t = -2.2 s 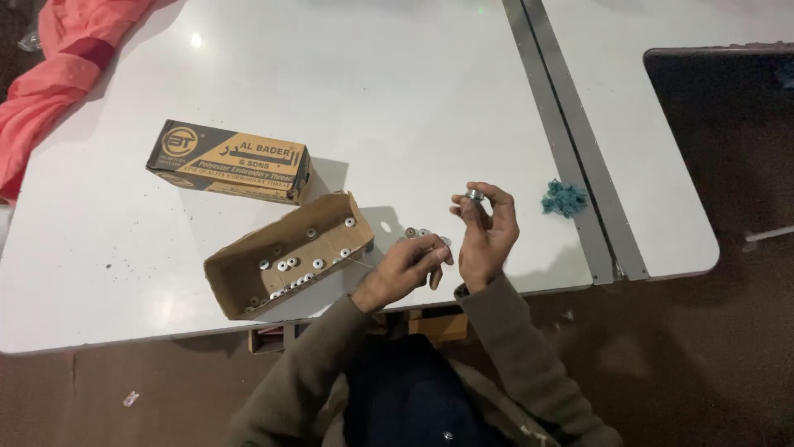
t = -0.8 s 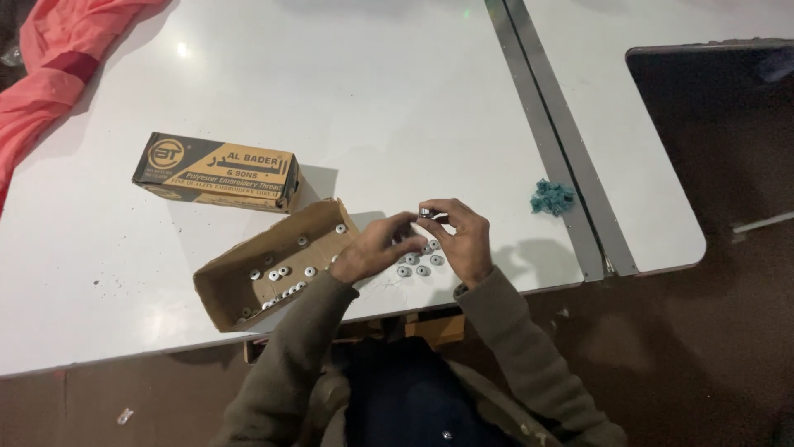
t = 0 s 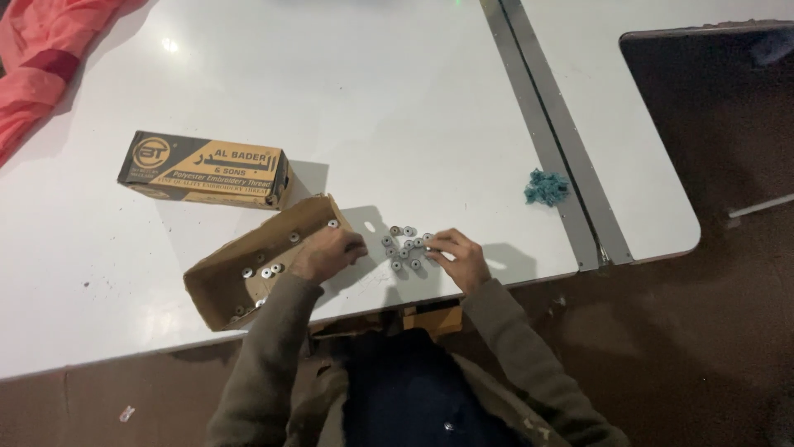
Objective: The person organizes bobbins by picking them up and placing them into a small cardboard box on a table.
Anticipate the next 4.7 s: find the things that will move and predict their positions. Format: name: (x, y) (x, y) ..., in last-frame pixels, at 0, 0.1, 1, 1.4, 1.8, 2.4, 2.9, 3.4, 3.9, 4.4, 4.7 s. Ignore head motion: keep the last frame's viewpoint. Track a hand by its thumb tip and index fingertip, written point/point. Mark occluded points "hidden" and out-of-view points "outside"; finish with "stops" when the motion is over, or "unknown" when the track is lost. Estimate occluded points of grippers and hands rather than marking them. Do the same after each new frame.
brownish metal bobbin: (395, 231) (395, 231) (395, 231) (395, 231) (395, 231) (395, 231) (395, 231) (395, 231) (395, 231) (407, 214) hidden
silver bobbin: (428, 237) (428, 237) (428, 237) (428, 237) (428, 237) (432, 222) (433, 220) hidden hidden hidden hidden
silver bobbin: (409, 231) (409, 231) (409, 231) (409, 231) (409, 231) (409, 231) (409, 231) (420, 219) hidden hidden hidden
silver bobbin: (429, 250) (428, 253) (431, 262) stops
left hand: (363, 249)/(363, 252) (353, 251)/(354, 252) (317, 259)/(318, 252) (323, 257)/(324, 247) (357, 247)/(362, 239) (372, 253)/(379, 251) (369, 254)/(373, 252) (366, 258)/(369, 255) stops
right hand: (427, 251)/(425, 242) (427, 261)/(426, 255) (414, 258)/(414, 251) (432, 238)/(429, 229) (429, 239)/(422, 231) (431, 226)/(428, 216) (420, 219)/(422, 210) (411, 217)/(415, 210) (402, 227)/(396, 217) (407, 218)/(405, 210) (407, 222)/(406, 214)

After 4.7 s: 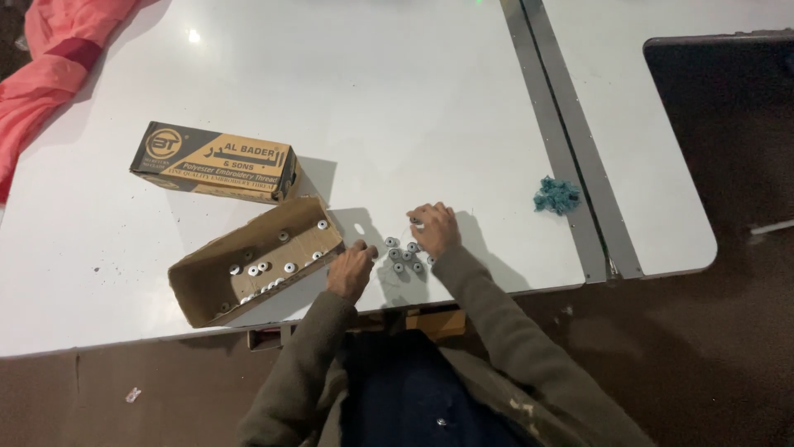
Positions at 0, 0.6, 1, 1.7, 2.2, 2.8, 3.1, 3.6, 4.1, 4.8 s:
silver bobbin: (392, 242) (403, 231) (406, 220) stops
silver bobbin: hidden hidden hidden (427, 242) (442, 227) hidden hidden hidden (443, 226) (443, 226)
silver bobbin: (413, 247) (413, 247) (413, 247) (413, 247) (413, 247) (413, 245) (431, 233) hidden hidden hidden
silver bobbin: (408, 256) (408, 256) (408, 256) (408, 256) (408, 256) (408, 256) (408, 256) (408, 256) (411, 247) (421, 233)
right hand: (412, 225)/(412, 217) (393, 230)/(397, 223) (404, 222)/(406, 214) (425, 249)/(425, 237) (440, 233)/(443, 222) (415, 251)/(407, 240) (428, 238)/(428, 227) (418, 246)/(414, 233) (408, 249)/(409, 239) (418, 237)/(419, 229)

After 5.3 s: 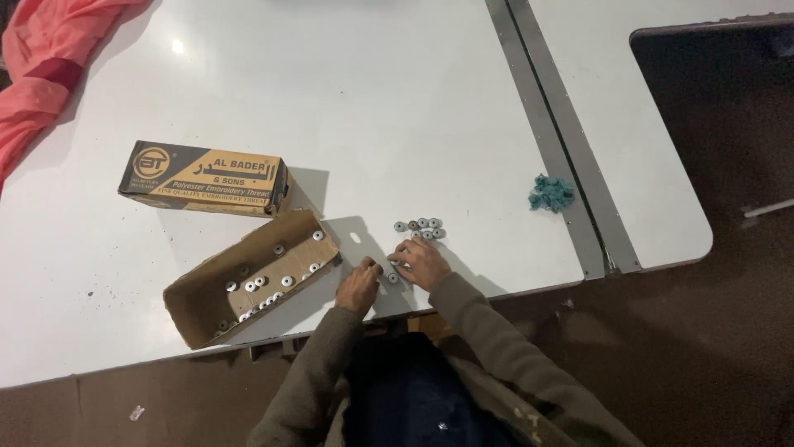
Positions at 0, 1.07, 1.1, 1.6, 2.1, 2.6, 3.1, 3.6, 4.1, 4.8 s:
silver bobbin: (395, 260) (407, 235) stops
silver bobbin: hidden (413, 275) (414, 275) (404, 246) (398, 240) stops
silver bobbin: (392, 278) (392, 278) (392, 278) (392, 278) (392, 278) (401, 258) (402, 248) stops
silver bobbin: hidden hidden hidden hidden hidden hidden hidden (429, 267) (417, 250) (414, 248)
right hand: (397, 264)/(393, 259) (406, 280)/(407, 266) (406, 280)/(407, 267) (395, 250)/(397, 238) (399, 247)/(399, 240) (397, 265)/(399, 252) (402, 252)/(409, 246) (421, 267)/(432, 262) (412, 254)/(416, 250) (425, 275)/(429, 266)

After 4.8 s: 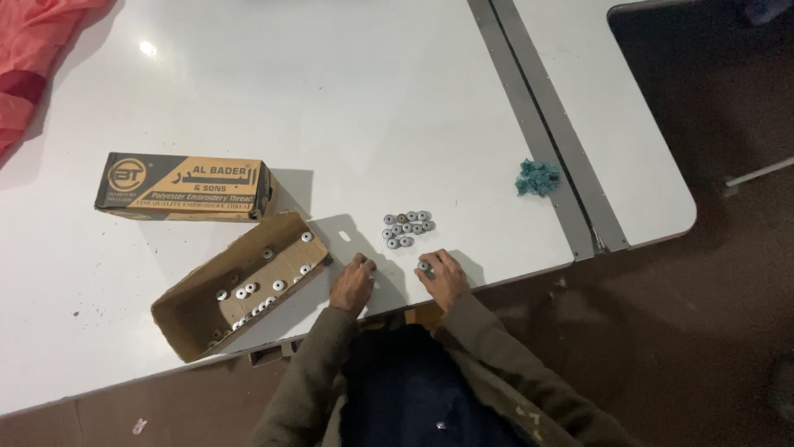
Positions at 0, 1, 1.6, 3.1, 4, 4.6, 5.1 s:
open cardboard box: (239, 286) (239, 286) (238, 287) (277, 285) stops
silver bobbin: (424, 266) (417, 242) stops
left hand: (371, 279)/(373, 269) (332, 256)/(339, 241) (336, 244)/(338, 230) (298, 278)/(303, 275) (342, 285)/(352, 276) (351, 282)/(349, 274) (335, 255)/(333, 248)
right hand: (417, 269)/(421, 259) (414, 250)/(413, 242) (344, 260)/(336, 250) (354, 246)/(355, 246) (360, 249)/(355, 242) (356, 267)/(340, 263) (327, 266)/(331, 236)

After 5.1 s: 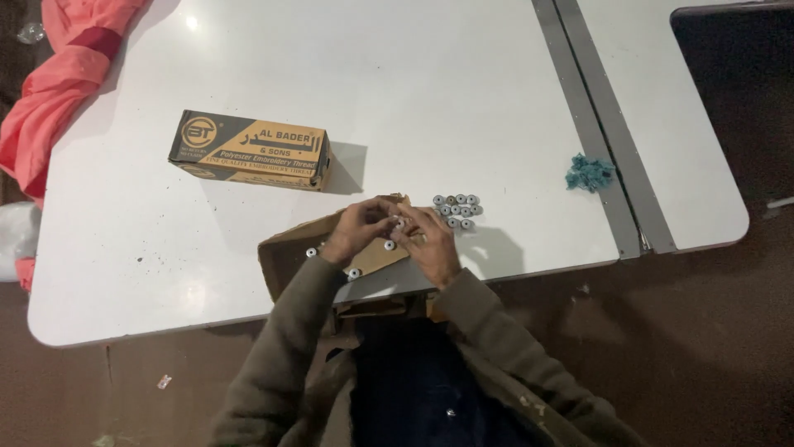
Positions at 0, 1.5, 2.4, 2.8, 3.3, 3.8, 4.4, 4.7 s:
bobbin with white thread: (398, 222) (420, 208) (425, 215) (428, 210) (426, 209) (436, 208) (483, 235) (483, 236)
left hand: (401, 223)/(399, 217) (420, 211)/(417, 206) (388, 193)/(398, 213) (403, 201)/(407, 208) (412, 225)/(416, 224) (383, 228)/(388, 224) (382, 245)/(378, 242) (388, 245)/(376, 240)
right hand: (394, 232)/(400, 204) (414, 216)/(413, 198) (424, 211)/(421, 219) (419, 213)/(421, 210) (421, 210)/(424, 208) (428, 211)/(429, 209) (479, 236)/(481, 234) (490, 233)/(487, 229)

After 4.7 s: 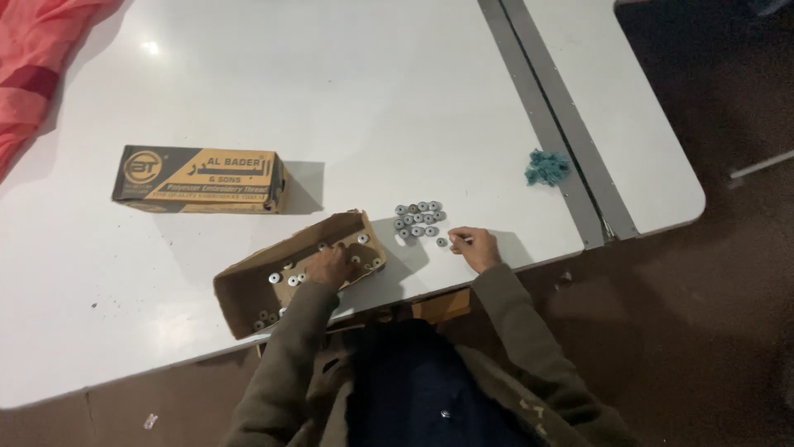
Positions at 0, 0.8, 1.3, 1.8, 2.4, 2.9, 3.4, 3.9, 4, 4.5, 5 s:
bobbin with white thread: hidden (361, 236) (376, 229) (381, 240) (410, 230) (431, 222) (454, 238) stops
left hand: (352, 260)/(340, 256) (370, 246)/(358, 236) (381, 248)/(372, 231) (326, 216)/(338, 232) (384, 242)/(385, 249) (356, 239)/(356, 234) (362, 238)/(363, 234) (369, 245)/(365, 234) (353, 249)/(353, 243) (369, 266)/(382, 254) (373, 255)/(376, 252)
right hand: (451, 239)/(449, 235) (424, 224)/(423, 218) (374, 227)/(369, 217) (375, 243)/(373, 233) (387, 260)/(384, 268) (426, 228)/(428, 216) (454, 240)/(453, 235) (401, 235)/(397, 230) (394, 237)/(390, 233) (386, 245)/(388, 239) (383, 242)/(385, 241)

